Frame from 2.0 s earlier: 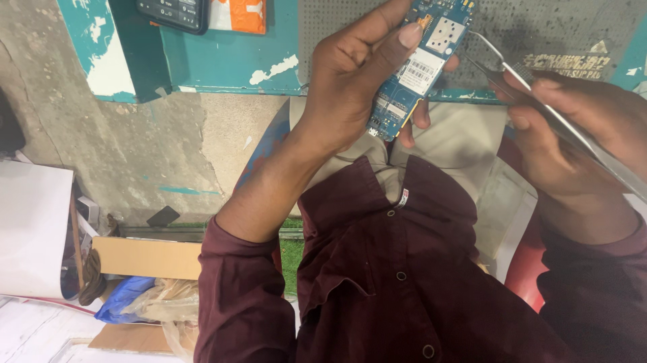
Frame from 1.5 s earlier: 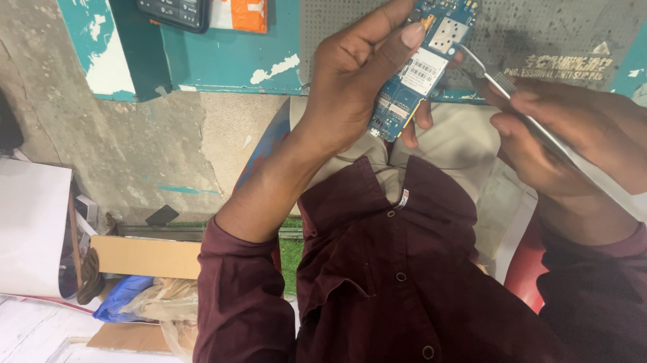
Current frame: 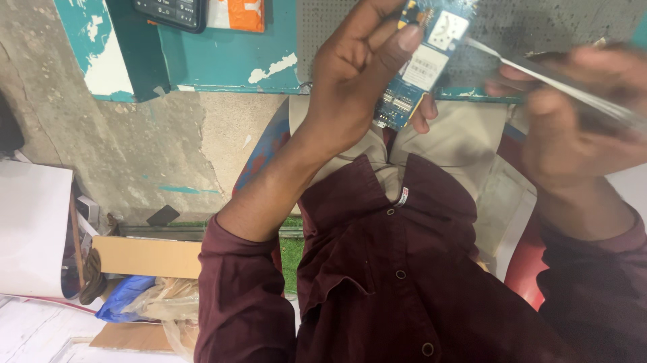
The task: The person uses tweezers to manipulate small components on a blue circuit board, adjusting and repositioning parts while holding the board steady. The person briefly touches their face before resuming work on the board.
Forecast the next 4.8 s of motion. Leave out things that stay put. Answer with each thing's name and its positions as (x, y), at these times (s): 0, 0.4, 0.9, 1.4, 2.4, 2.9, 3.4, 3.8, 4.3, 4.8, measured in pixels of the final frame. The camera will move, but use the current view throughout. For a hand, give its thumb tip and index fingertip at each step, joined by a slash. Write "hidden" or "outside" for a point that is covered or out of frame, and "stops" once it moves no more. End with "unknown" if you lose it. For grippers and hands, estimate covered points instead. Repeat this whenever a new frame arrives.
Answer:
blue circuit board: (423, 63) (438, 45) (447, 25) (430, 8) outside outside outside outside outside outside
silver metal tweezers: (566, 89) (611, 71) outside (637, 78) outside outside outside outside outside outside
left hand: (413, 41)/outside (436, 63)/(441, 4) (449, 56)/(473, 2) (436, 43)/outside (431, 33)/outside unknown
right hand: (546, 92)/(567, 59) (572, 78)/(583, 74) (604, 88)/(593, 70) (583, 82)/(571, 62) (603, 71)/(586, 57) (610, 75)/(537, 85) (632, 60)/(576, 50) outside/(595, 41) (635, 42)/(575, 57) (611, 68)/(564, 46)

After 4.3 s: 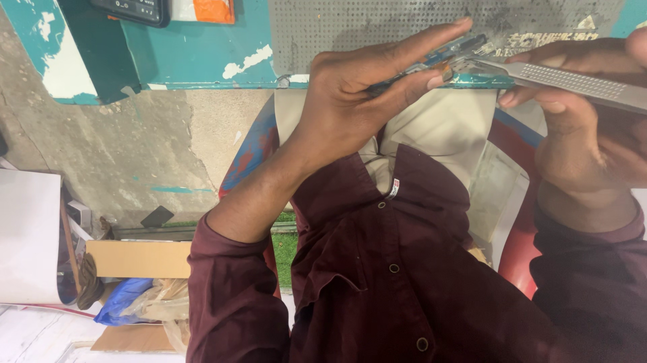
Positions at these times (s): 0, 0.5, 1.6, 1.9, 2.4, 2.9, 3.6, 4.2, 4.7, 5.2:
blue circuit board: (435, 61) (446, 68) (461, 78) (461, 79) (459, 79) (451, 97) (441, 120) (432, 109) (437, 110) (440, 113)
silver metal tweezers: (571, 83) (583, 88) outside outside (635, 126) outside (610, 248) (544, 206) (521, 181) (529, 199)
left hand: (439, 82)/(450, 38) (439, 91)/(452, 47) (442, 94)/(456, 55) (443, 94)/(456, 51) (439, 96)/(449, 56) (432, 88)/(447, 32) (415, 87)/(457, 56) (405, 83)/(445, 46) (409, 78)/(450, 57) (411, 76)/(455, 65)
right hand: (552, 92)/(525, 95) (546, 102)/(518, 89) (607, 88)/(611, 75) (602, 85)/(619, 68) (571, 114)/(608, 90) (590, 130)/(632, 97) (518, 184)/(563, 184) (483, 159)/(502, 149) (496, 142)/(500, 151) (500, 146)/(506, 150)

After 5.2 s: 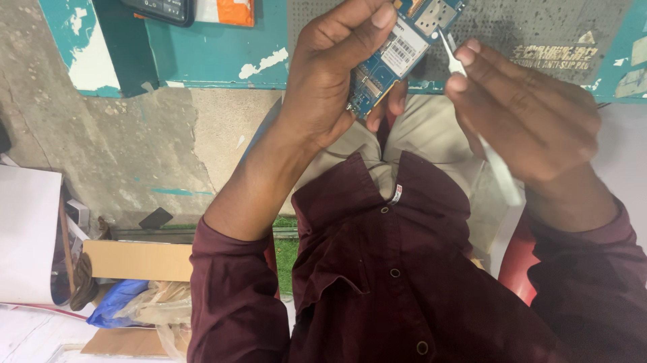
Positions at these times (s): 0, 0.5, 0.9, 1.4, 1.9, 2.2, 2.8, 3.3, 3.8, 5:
blue circuit board: (404, 50) (404, 52) (403, 53) (403, 51) (405, 53) (402, 53) (396, 50) (387, 43) (387, 41) (382, 43)
silver metal tweezers: (477, 123) (511, 130) (516, 131) (539, 122) (513, 125) (513, 125) (479, 120) (454, 102) (457, 86) (448, 75)
left hand: (379, 15)/(416, 9) (383, 16)/(413, 32) (385, 15)/(412, 38) (384, 16)/(409, 43) (390, 15)/(410, 53) (384, 16)/(407, 48) (373, 15)/(400, 38) (361, 5)/(395, 26) outside/(391, 36) (382, 19)/outside
right hand: (455, 80)/(457, 78) (468, 88)/(476, 77) (477, 87)/(477, 79) (485, 77)/(495, 79) (466, 78)/(481, 79) (463, 80)/(473, 76) (450, 77)/(451, 70) (443, 61)/(439, 67) stops

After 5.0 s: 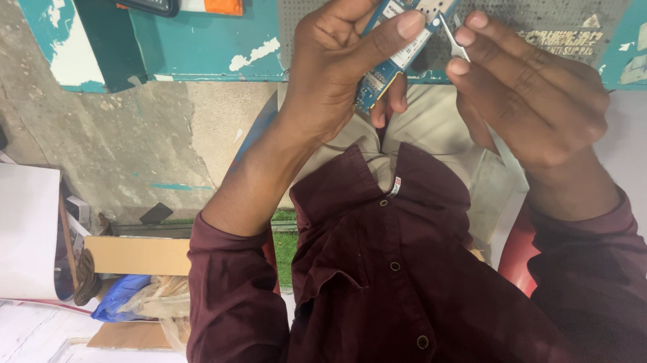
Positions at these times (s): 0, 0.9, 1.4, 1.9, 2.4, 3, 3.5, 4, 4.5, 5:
blue circuit board: (404, 46) (406, 47) (402, 56) (399, 57) (413, 29) (383, 43) (371, 39) (362, 46) (336, 40) (341, 47)
silver metal tweezers: (467, 76) (451, 87) (434, 96) (413, 118) (411, 110) (432, 100) (460, 112) (456, 106) (429, 98) (423, 93)
left hand: (407, 25)/outside (405, 26)/outside (401, 46)/outside (399, 77)/(387, 23) (404, 55)/outside (368, 23)/outside (352, 15)/(383, 18) (346, 20)/(380, 25) (316, 16)/(351, 16) (327, 33)/(353, 18)
right hand: (461, 58)/(459, 65) (452, 62)/(439, 55) (408, 78)/(417, 57) (403, 81)/(406, 66) (411, 70)/(416, 61) (415, 68)/(409, 55) (430, 57)/(434, 50) (417, 62)/(425, 52) (388, 59)/(394, 43) (394, 58)/(392, 45)

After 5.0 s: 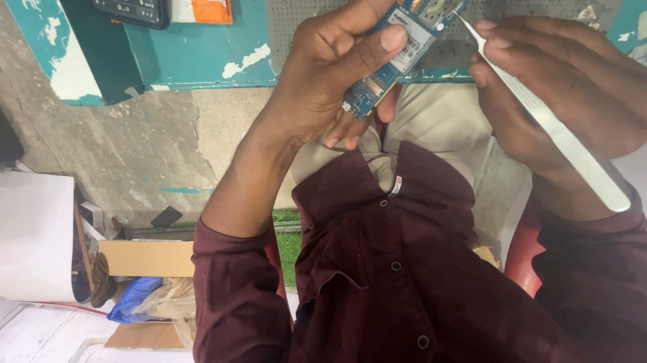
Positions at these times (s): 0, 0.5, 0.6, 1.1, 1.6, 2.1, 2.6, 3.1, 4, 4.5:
blue circuit board: (406, 50) (377, 32) (374, 31) (379, 31) (390, 24) (389, 20) (379, 33) (379, 39) (385, 43) (378, 46)
silver metal tweezers: (542, 115) (447, 83) (441, 81) (519, 68) (563, 44) (572, 20) (567, 28) (558, 44) (555, 24) (541, 13)
left hand: (392, 31)/(422, 8) (357, 14)/outside (356, 12)/outside (368, 26)/outside (389, 30)/outside (392, 40)/outside (356, 46)/(367, 15) (367, 34)/(372, 17) (359, 50)/(404, 10) (362, 44)/(400, 20)
right hand: (487, 63)/(494, 45) (420, 30)/(422, 22) (412, 26)/(415, 18) (446, 39)/(452, 25) (491, 43)/(486, 19) (505, 28)/(503, 7) (535, 28)/(522, 19) (518, 44)/(505, 22) (505, 24)/(477, 27) (500, 19)/(477, 28)

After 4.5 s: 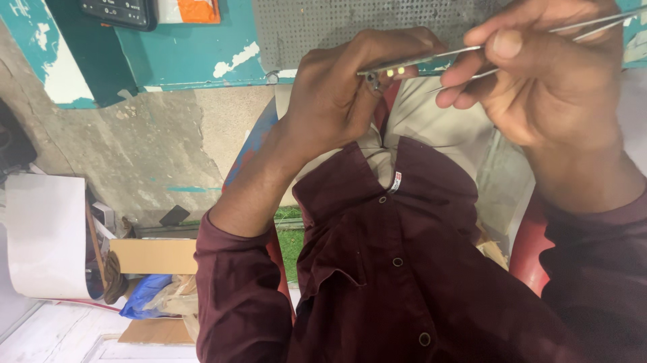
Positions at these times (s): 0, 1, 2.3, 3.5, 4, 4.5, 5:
blue circuit board: (396, 67) (374, 57) (352, 55) (353, 65) (357, 71) (360, 70) (359, 66)
silver metal tweezers: (546, 33) (483, 28) (504, 32) (432, 34) (438, 45) (442, 53) (451, 39)
left hand: (381, 64)/(416, 45) (380, 48)/(389, 14) (340, 16)/(368, 44) (346, 28)/(364, 54) (354, 34)/(372, 52) (355, 34)/(373, 44) (353, 32)/(369, 51)
right hand: (508, 38)/(487, 47) (478, 14)/(458, 14) (452, 29)/(436, 28) (457, 16)/(438, 24) (455, 25)/(436, 25) (456, 33)/(438, 35) (489, 16)/(457, 26)

